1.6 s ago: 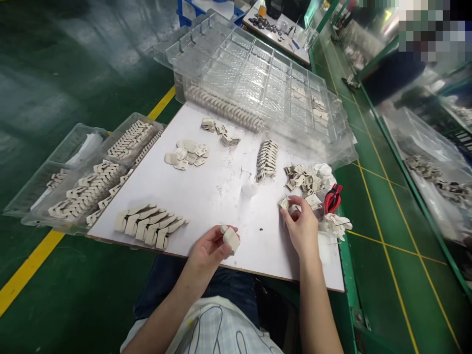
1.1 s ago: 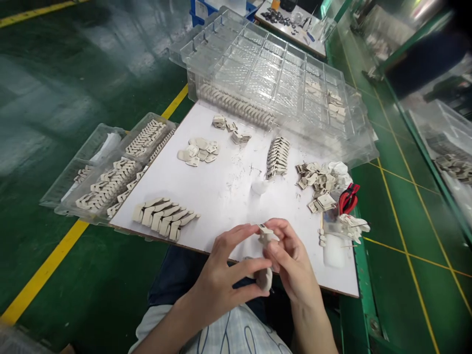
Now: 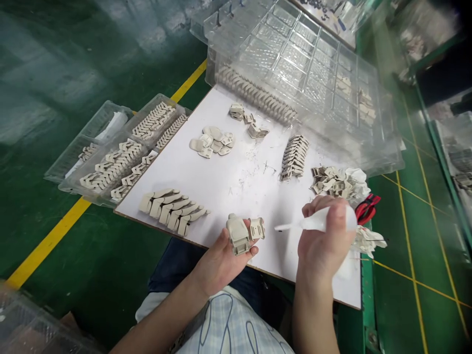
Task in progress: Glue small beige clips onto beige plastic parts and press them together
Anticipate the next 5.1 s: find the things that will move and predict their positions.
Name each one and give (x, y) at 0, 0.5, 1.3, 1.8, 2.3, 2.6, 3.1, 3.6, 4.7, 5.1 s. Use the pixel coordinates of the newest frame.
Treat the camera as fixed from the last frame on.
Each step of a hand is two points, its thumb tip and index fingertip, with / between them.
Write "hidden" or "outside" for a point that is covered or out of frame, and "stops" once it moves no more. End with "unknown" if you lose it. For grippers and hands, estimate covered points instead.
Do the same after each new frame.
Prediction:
beige plastic part with ball tip: (237, 234) (235, 233) (235, 235) (234, 234) (234, 233) (238, 232) (260, 239) (263, 237) stops
small beige clip: (257, 229) (253, 229) (253, 229) (253, 230) (253, 229) (258, 227) (279, 237) (279, 236) stops
white glue bottle: (328, 220) (314, 227) (307, 226) (311, 226) (326, 218) (288, 206) (284, 206) stops
thin metal rod: hidden hidden hidden hidden hidden hidden (361, 231) (394, 261) (361, 250) (313, 240)
left hand: (226, 223)/(246, 224) (222, 223)/(245, 225) (222, 225)/(246, 226) (223, 225)/(246, 226) (222, 222)/(244, 225) (230, 220)/(248, 222) (249, 224)/(266, 225) (252, 221)/(270, 225) stops
right hand: (339, 202)/(323, 220) (312, 207)/(309, 237) (298, 204)/(297, 233) (302, 204)/(304, 236) (339, 202)/(320, 221) (284, 205)/(287, 212) (387, 233)/(389, 241) (414, 263)/(391, 258) (406, 255)/(392, 265) (336, 231)/(326, 243)

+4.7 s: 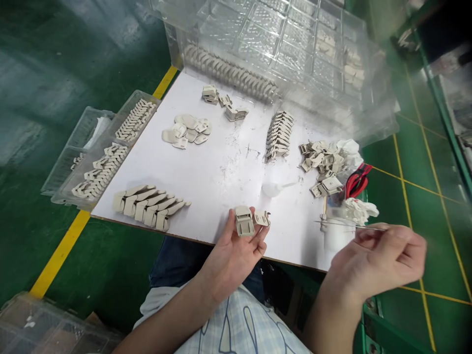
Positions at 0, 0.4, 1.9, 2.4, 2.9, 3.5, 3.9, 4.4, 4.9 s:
beige plastic part with ball tip: (244, 221) (245, 221) (248, 273) (234, 224) (235, 223) (238, 225) (240, 225) (251, 218) (245, 224)
small beige clip: (262, 218) (264, 217) (275, 254) (251, 235) (252, 233) (254, 234) (252, 236) (254, 238) (248, 245)
thin metal rod: (345, 224) (289, 220) hidden (344, 223) stops
left hand: (234, 208)/(252, 209) (234, 207)/(253, 210) (239, 284)/(262, 269) (230, 225)/(239, 215) (233, 224)/(239, 213) (239, 234)/(241, 217) (244, 235)/(243, 218) (249, 241)/(254, 231) (242, 239)/(248, 245)
right hand: (391, 223)/(379, 236) (315, 208)/(306, 221) (288, 247)/(266, 239) (250, 248)/(256, 224) (253, 247)/(260, 224) (254, 245)/(259, 221) (250, 245)/(255, 222) (256, 240)/(256, 223) (244, 246)/(253, 230)

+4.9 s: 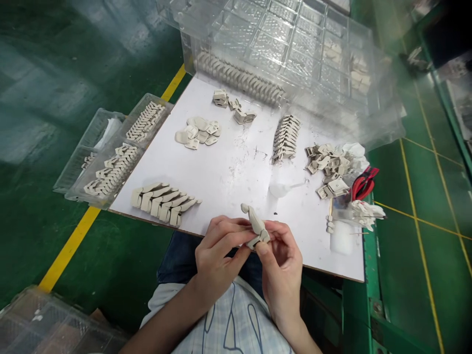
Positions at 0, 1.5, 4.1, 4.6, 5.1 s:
beige plastic part with ball tip: (254, 220) (257, 233) hidden hidden hidden
small beige clip: (258, 240) (242, 238) hidden hidden hidden
white glue bottle: (277, 190) (277, 190) (283, 194) (290, 200) (290, 200)
left hand: (252, 235)/(259, 240) (251, 241)/(245, 236) unknown
right hand: (254, 241)/(262, 226) (264, 228)/(258, 235) (278, 193)/(281, 189) (315, 236)/(326, 225) (389, 193)/(379, 180)

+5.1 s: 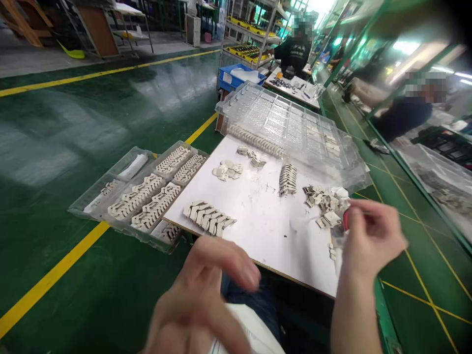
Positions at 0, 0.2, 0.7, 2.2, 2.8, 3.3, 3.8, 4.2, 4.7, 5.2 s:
white glue bottle: (296, 225) (296, 225) (296, 225) (296, 225) (316, 219) (323, 209) (317, 227) (318, 227) (312, 225) (311, 225)
beige slotted plastic part: hidden hidden (288, 190) (277, 249) (272, 241) stops
left hand: (208, 322)/outside (267, 265)/(281, 289) (259, 257)/(268, 278) (271, 234)/(286, 245) (269, 230)/(275, 234) (272, 229)/(278, 234) stops
right hand: (355, 206)/(350, 200) (314, 186)/(316, 185) (300, 190)/(298, 186) (285, 254)/(279, 244) (313, 217)/(310, 221) (338, 204)/(319, 214) (309, 217)/(315, 237) (312, 216)/(316, 239) (307, 215)/(311, 239) (305, 215)/(311, 240)

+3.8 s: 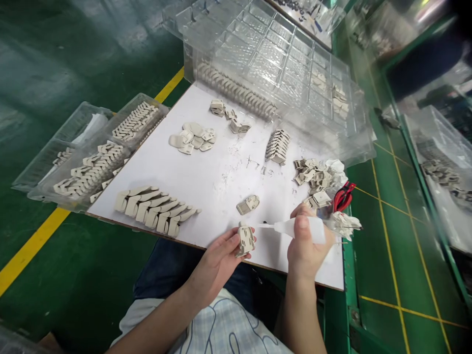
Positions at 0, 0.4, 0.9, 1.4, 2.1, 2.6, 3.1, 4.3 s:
white glue bottle: (305, 230) (306, 231) (300, 230) (299, 231) (301, 232) (300, 236) (301, 242) (285, 202)
right hand: (295, 216)/(299, 239) (300, 214)/(300, 240) (292, 214)/(294, 241) (290, 214)/(294, 242) (294, 214)/(297, 243) (290, 218)/(293, 246) (291, 227)/(295, 255) (282, 204)/(281, 205)

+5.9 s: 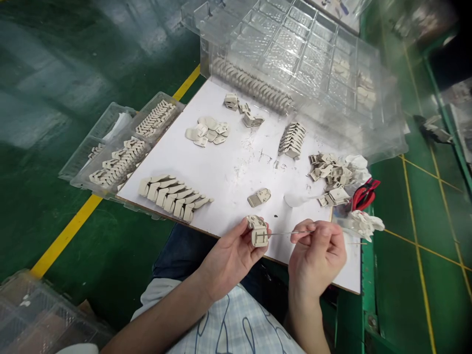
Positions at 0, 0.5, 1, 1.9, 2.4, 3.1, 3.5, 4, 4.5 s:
thin metal rod: (288, 233) (333, 237) (412, 244) hidden hidden hidden hidden hidden hidden
beige slotted plastic part: (257, 231) (254, 230) (253, 230) (209, 235) (206, 227) (212, 228) (207, 234) (228, 239) (232, 228)
left hand: (248, 217)/(254, 222) (245, 217)/(256, 218) (250, 227)/(257, 218) (201, 243)/(223, 227) (192, 237)/(221, 223) (199, 240)/(226, 227) (199, 245)/(221, 236) (223, 245)/(240, 241) (226, 234)/(241, 225)
right hand: (326, 224)/(313, 234) (385, 237)/(367, 246) (456, 255)/(442, 261) (234, 117)/(231, 115) (239, 111)/(245, 107) (248, 91)/(254, 91) (238, 120)/(245, 116) (334, 153)/(326, 152) (343, 181)/(351, 164)

